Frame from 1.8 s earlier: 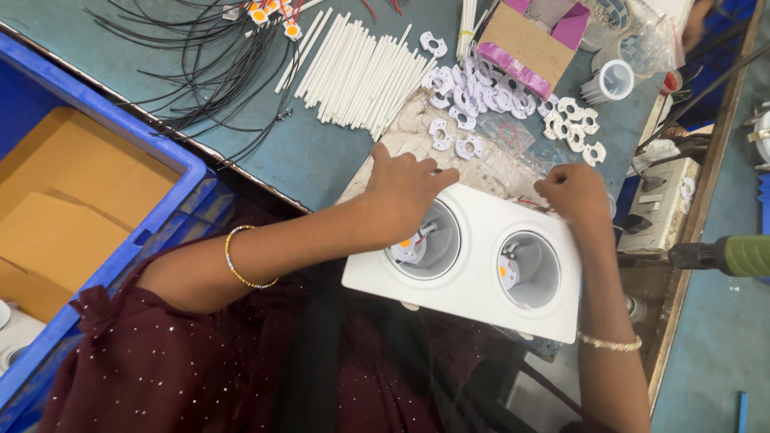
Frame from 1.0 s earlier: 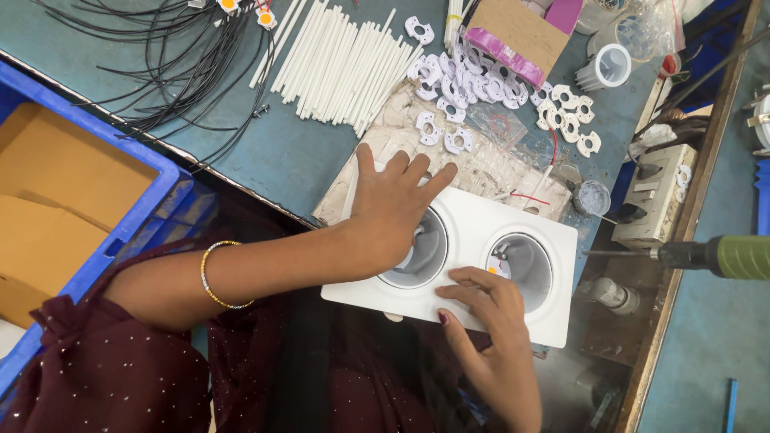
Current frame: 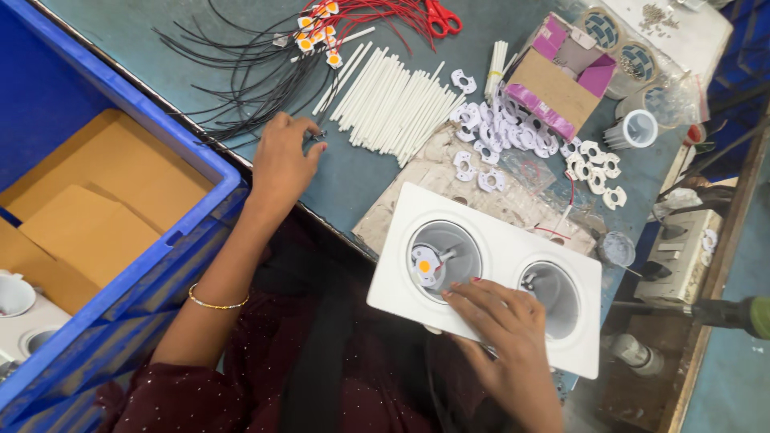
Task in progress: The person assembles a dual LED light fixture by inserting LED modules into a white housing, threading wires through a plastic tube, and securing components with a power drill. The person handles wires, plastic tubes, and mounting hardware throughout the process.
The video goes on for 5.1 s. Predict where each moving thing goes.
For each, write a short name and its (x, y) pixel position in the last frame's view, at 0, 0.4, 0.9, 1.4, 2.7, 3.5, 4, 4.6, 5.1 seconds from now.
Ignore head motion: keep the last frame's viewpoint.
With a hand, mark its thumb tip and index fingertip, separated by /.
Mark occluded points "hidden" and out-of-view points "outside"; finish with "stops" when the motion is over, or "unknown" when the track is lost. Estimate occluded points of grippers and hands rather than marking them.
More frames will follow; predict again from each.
white dual LED light housing: (491, 279) (494, 272) (482, 266) (487, 265) (490, 271) (483, 271) (485, 267) (488, 270) (482, 268)
green electric screwdriver: (756, 315) (756, 315) (756, 315) (756, 315) (756, 315) (756, 315) (735, 337) (707, 368) (678, 267)
small dark mounting fastener: (318, 136) (317, 135) (308, 122) (459, 233) (456, 260) hidden hidden hidden hidden
left hand: (331, 147)/(323, 132) (317, 137)/(311, 133) (310, 123)/(304, 121) (434, 226)/(437, 215) (447, 265)/(450, 249) (425, 247)/(437, 244) (430, 252)/(437, 246) stops
right hand: (453, 341)/(450, 298) (468, 331)/(455, 297) (476, 318)/(454, 297) (476, 285)/(479, 248) (457, 276)/(464, 270) (600, 294)/(595, 286) unknown

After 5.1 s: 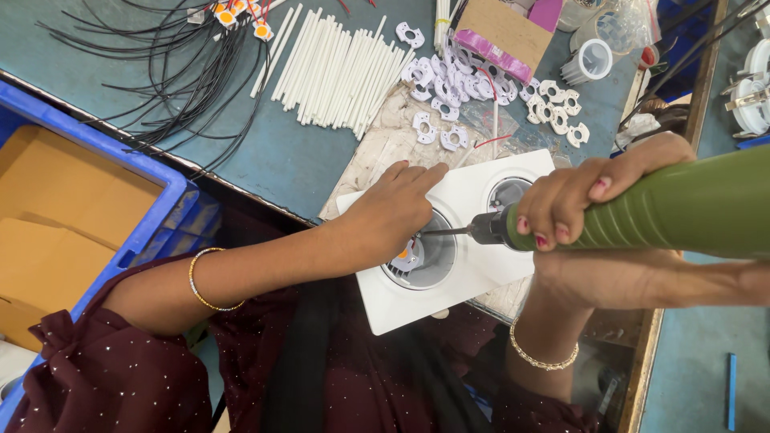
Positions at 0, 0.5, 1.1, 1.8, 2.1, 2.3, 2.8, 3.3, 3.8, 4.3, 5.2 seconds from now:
green electric screwdriver: (656, 210) (640, 206) (636, 206) (637, 205) (632, 205) (630, 201) (636, 194) (645, 206) (644, 205) (636, 199) (636, 180)
left hand: (404, 226)/(412, 216) (407, 229)/(413, 217) (409, 228)/(413, 220) (414, 228)/(416, 218) (414, 228)/(414, 219) (412, 229)/(414, 218) (412, 226)/(414, 217) (389, 239)/(386, 235) (392, 245)/(382, 243) stops
right hand: outside/(604, 203) outside/(585, 219) outside/(587, 210) outside/(586, 215) outside/(583, 213) outside/(581, 212) outside/(576, 203) outside/(591, 215) outside/(589, 221) (758, 301)/(566, 209) outside/(557, 200)

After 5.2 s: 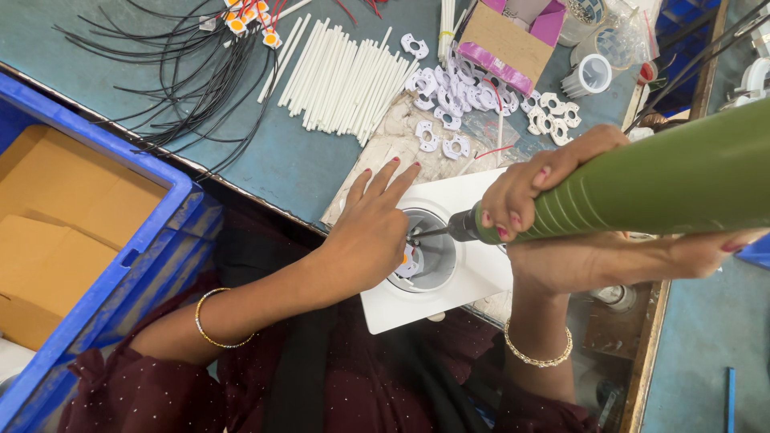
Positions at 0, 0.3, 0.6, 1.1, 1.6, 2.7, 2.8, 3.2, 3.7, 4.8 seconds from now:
green electric screwdriver: (632, 184) (629, 184) (628, 184) (624, 189) (621, 183) (598, 128) (597, 126) (594, 121) (598, 128) (622, 145)
left hand: (395, 250)/(386, 247) (397, 247)/(386, 247) (397, 247)/(386, 245) (399, 246)/(387, 248) (405, 242)/(394, 242) (407, 241)/(405, 237) (406, 241)/(406, 239) (409, 245)/(402, 238) (410, 238)/(397, 238) (407, 239)/(393, 240)
right hand: (758, 280)/(557, 203) (752, 283)/(551, 201) (765, 267)/(548, 205) (721, 285)/(533, 205) (738, 274)/(529, 195) (649, 227)/(487, 163) (647, 227)/(486, 164) (656, 210)/(481, 167) (642, 234)/(486, 161) (710, 231)/(506, 184)

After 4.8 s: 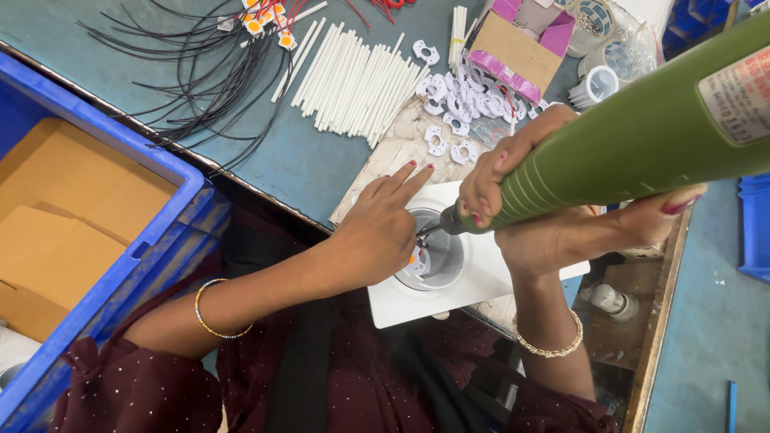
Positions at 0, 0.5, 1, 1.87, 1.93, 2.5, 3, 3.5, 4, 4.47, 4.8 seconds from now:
green electric screwdriver: (626, 144) (624, 144) (623, 145) (602, 127) (602, 127) (597, 124) (601, 120) (629, 145) (631, 148) (625, 146) (621, 139)
right hand: (712, 228)/(511, 183) (726, 239)/(517, 183) (744, 225)/(527, 183) (663, 222)/(497, 171) (662, 224)/(497, 172) (646, 222)/(486, 166) (666, 192)/(496, 167) (732, 214)/(538, 177) (728, 242)/(540, 189) (738, 211)/(534, 175) (737, 197)/(535, 176)

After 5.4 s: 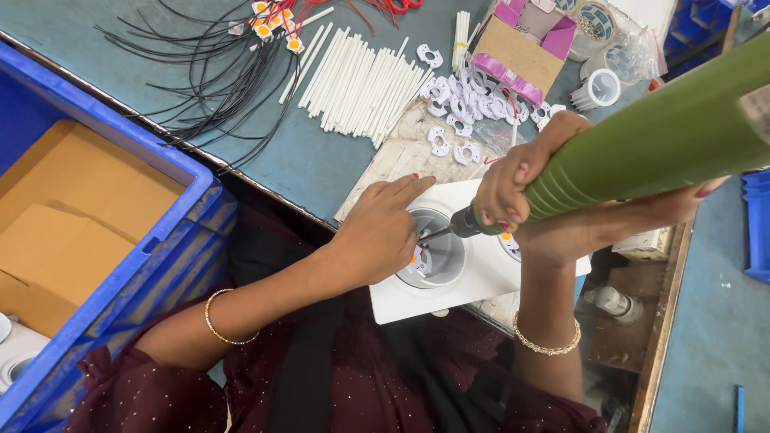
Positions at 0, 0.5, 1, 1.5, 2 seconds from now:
white dual LED light housing: (472, 243) (468, 247) (472, 248) (472, 261) (480, 300)
green electric screwdriver: (635, 152) (705, 255) (762, 341) hidden hidden
left hand: (412, 235)/(400, 243) (395, 224)/(351, 186) (396, 270)/(384, 222) (391, 294)/(388, 248) (330, 303)/(281, 226)
right hand: (742, 213)/(536, 188) outside outside (533, 246)/(547, 236) (586, 218)/(611, 190)

